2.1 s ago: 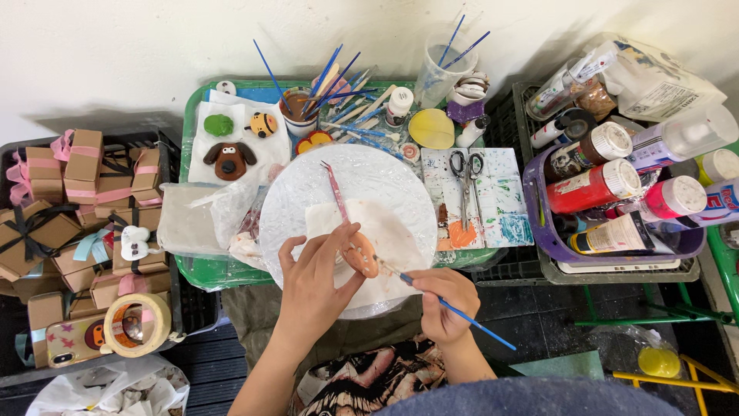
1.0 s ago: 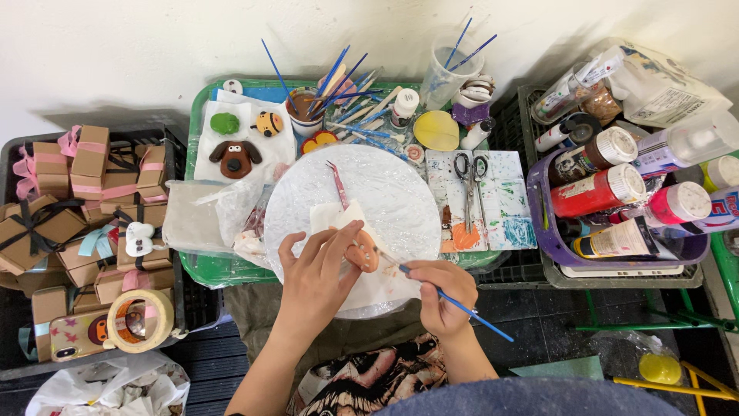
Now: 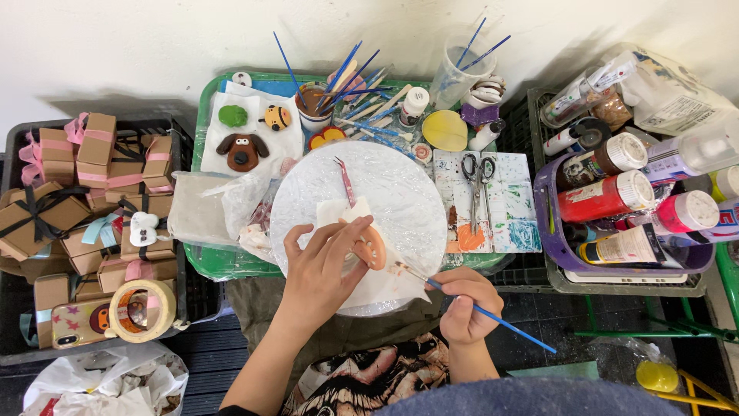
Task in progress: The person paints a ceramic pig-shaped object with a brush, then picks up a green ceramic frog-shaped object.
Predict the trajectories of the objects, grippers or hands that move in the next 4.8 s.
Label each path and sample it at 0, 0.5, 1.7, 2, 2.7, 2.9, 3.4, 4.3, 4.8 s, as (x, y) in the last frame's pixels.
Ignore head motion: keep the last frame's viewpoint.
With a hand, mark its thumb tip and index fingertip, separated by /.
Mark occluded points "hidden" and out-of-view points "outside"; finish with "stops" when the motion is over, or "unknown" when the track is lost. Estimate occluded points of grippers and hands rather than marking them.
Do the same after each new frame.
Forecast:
peach ceramic pig figure: (368, 247) (373, 251) (379, 248) (379, 253) (394, 260) (396, 260) (390, 263) stops
blue-handled paintbrush: (478, 309) (446, 277) (439, 256) (440, 263) (437, 270) (437, 271) (474, 274) (479, 268) (486, 268)
left hand: (366, 260)/(363, 218) (371, 259)/(364, 226) (394, 284)/(359, 210) (394, 289)/(364, 219) (386, 268)/(375, 262) (389, 268)/(376, 263) (395, 279)/(371, 253) (393, 299)/(392, 246) (394, 300)/(393, 245)
right hand: (462, 294)/(449, 285) (432, 269)/(422, 253) (401, 259)/(415, 236) (399, 268)/(415, 243) (387, 265)/(416, 241) (388, 265)/(416, 242) (452, 258)/(450, 247) (450, 264)/(443, 262) (456, 262)/(449, 261)

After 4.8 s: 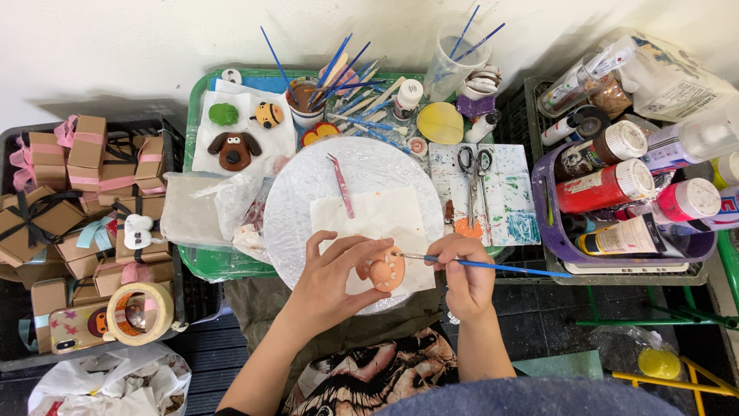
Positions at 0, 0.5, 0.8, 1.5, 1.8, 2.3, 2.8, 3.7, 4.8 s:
blue-handled paintbrush: (482, 265) (478, 260) (478, 261) (486, 268) (482, 282) (474, 283) (474, 290) (481, 287) (479, 265)
left hand: (389, 299)/(386, 244) (388, 296)/(390, 245) (389, 296)/(387, 245) (387, 294)/(381, 240) (389, 296)/(378, 235) (387, 295)/(378, 235) (388, 294)/(377, 234) (388, 292)/(375, 234) (380, 281)/(378, 244)
right hand: (451, 260)/(443, 258) (447, 256)/(439, 256) (448, 257)/(439, 255) (456, 263)/(450, 261) (450, 274)/(445, 270) (440, 268)/(435, 265) (441, 274)/(437, 269) (448, 273)/(443, 270) (449, 259)/(444, 253)

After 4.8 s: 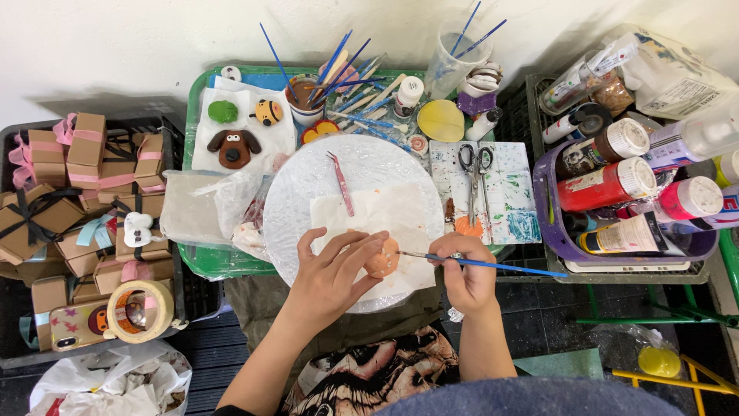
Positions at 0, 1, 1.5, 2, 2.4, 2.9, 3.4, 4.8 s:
peach ceramic pig figure: (381, 257) (384, 258) (383, 256) (379, 251) (374, 245) (348, 248) (350, 251) (357, 254)
blue-handled paintbrush: (479, 263) (446, 236) (457, 239) (475, 237) (473, 231) (471, 239) (458, 256) (455, 274)
left hand: (379, 280)/(378, 242) (380, 277)/(384, 243) (381, 279)/(383, 235) (375, 275)/(378, 228) (365, 262)/(372, 219) (363, 276)/(325, 203) (369, 283)/(332, 205) (374, 291)/(338, 208)
right hand: (449, 257)/(444, 251) (414, 244)/(408, 234) (418, 244)/(412, 237) (438, 237)/(433, 232) (440, 230)/(442, 223) (447, 239)/(444, 235) (427, 255)/(426, 248) (422, 267)/(421, 255)

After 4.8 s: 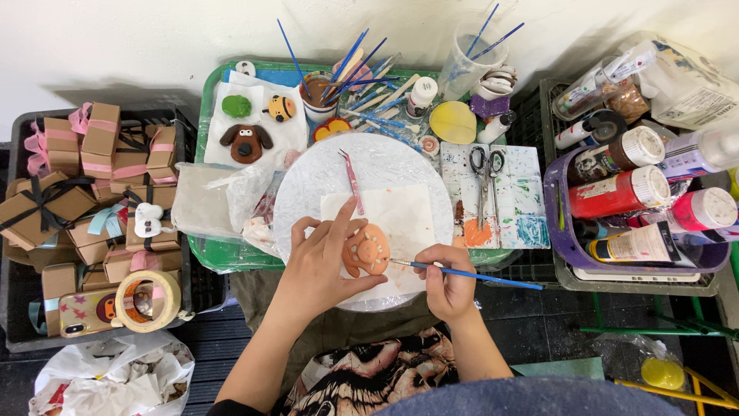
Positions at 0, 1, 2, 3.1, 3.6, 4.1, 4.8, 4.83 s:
blue-handled paintbrush: (464, 274) (452, 284) (456, 262) (472, 258) (470, 247) (468, 254) (466, 262) (466, 262)
left hand: (382, 287)/(350, 202) (385, 279)/(354, 196) (384, 278)/(354, 196) (377, 264)/(365, 217) (378, 265)/(364, 222) (377, 262)/(365, 223) stops
right hand: (431, 265)/(431, 254) (416, 266)/(414, 259) (421, 251)/(421, 245) (441, 254)/(444, 245) (442, 243)/(439, 238) (437, 247)/(438, 242) stops

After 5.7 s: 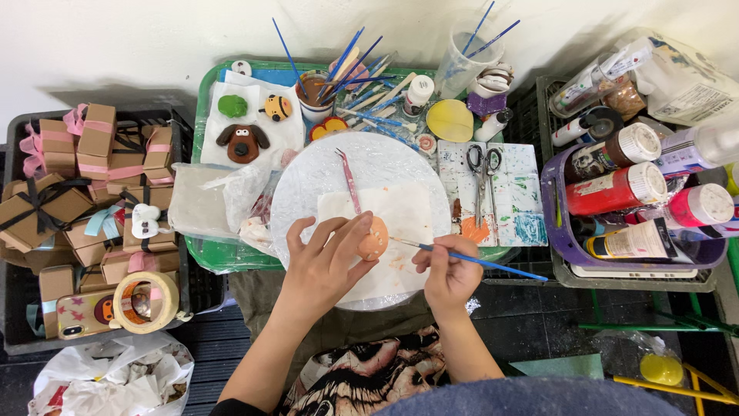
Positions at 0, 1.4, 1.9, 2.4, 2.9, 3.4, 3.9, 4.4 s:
peach ceramic pig figure: (372, 237) (329, 230) (312, 183) (312, 178) stops
blue-handled paintbrush: (468, 258) (464, 233) (459, 227) (458, 226) (409, 238) (417, 235) stops
left hand: (372, 261)/(363, 218) (342, 261)/(320, 184) (318, 213)/(318, 133) (318, 209)/(316, 130) (310, 206)/(314, 132) (309, 208)/(317, 126) (298, 184)/(287, 164) (324, 192)/(310, 163)
right hand: (439, 247)/(441, 241) (449, 230)/(443, 230) (446, 225)/(441, 226) (445, 223)/(438, 222) (406, 240)/(407, 233) (412, 235)/(403, 212) stops

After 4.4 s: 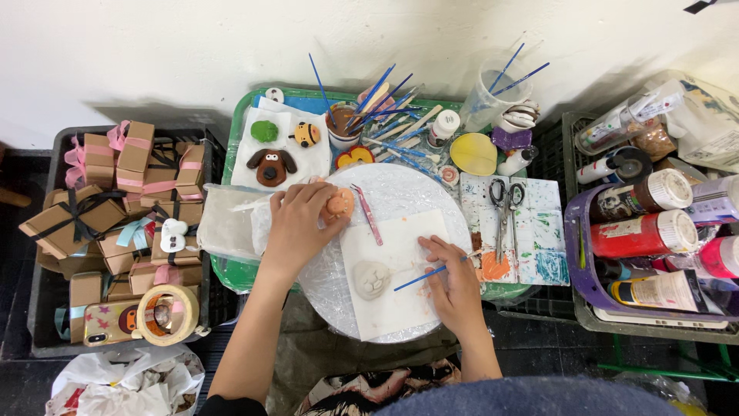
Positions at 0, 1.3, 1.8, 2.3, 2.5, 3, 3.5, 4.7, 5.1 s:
blue-handled paintbrush: (438, 270) (442, 269) (440, 273) (440, 272) (440, 270) (470, 287) (464, 278) (449, 256) (455, 260)
green ceramic frog figure: (263, 131) (260, 123) (252, 118) (271, 133) (274, 132) (263, 127) (309, 158) (287, 141) (261, 122)
left hand: (345, 221)/(334, 192) (271, 128)/(234, 96) (232, 111)/(260, 106) (246, 121)/(278, 107) (255, 132)/(270, 104) (260, 145)/(247, 94) (315, 182)/(281, 114) (295, 161)/(259, 102) (269, 139)/(238, 81)
right hand: (429, 270)/(425, 245) (431, 265)/(431, 244) (432, 268)/(430, 246) (433, 269)/(429, 248) (433, 268)/(428, 244) (455, 266)/(469, 278) (446, 270)/(462, 270) (431, 253)/(445, 249) (433, 253)/(446, 248)

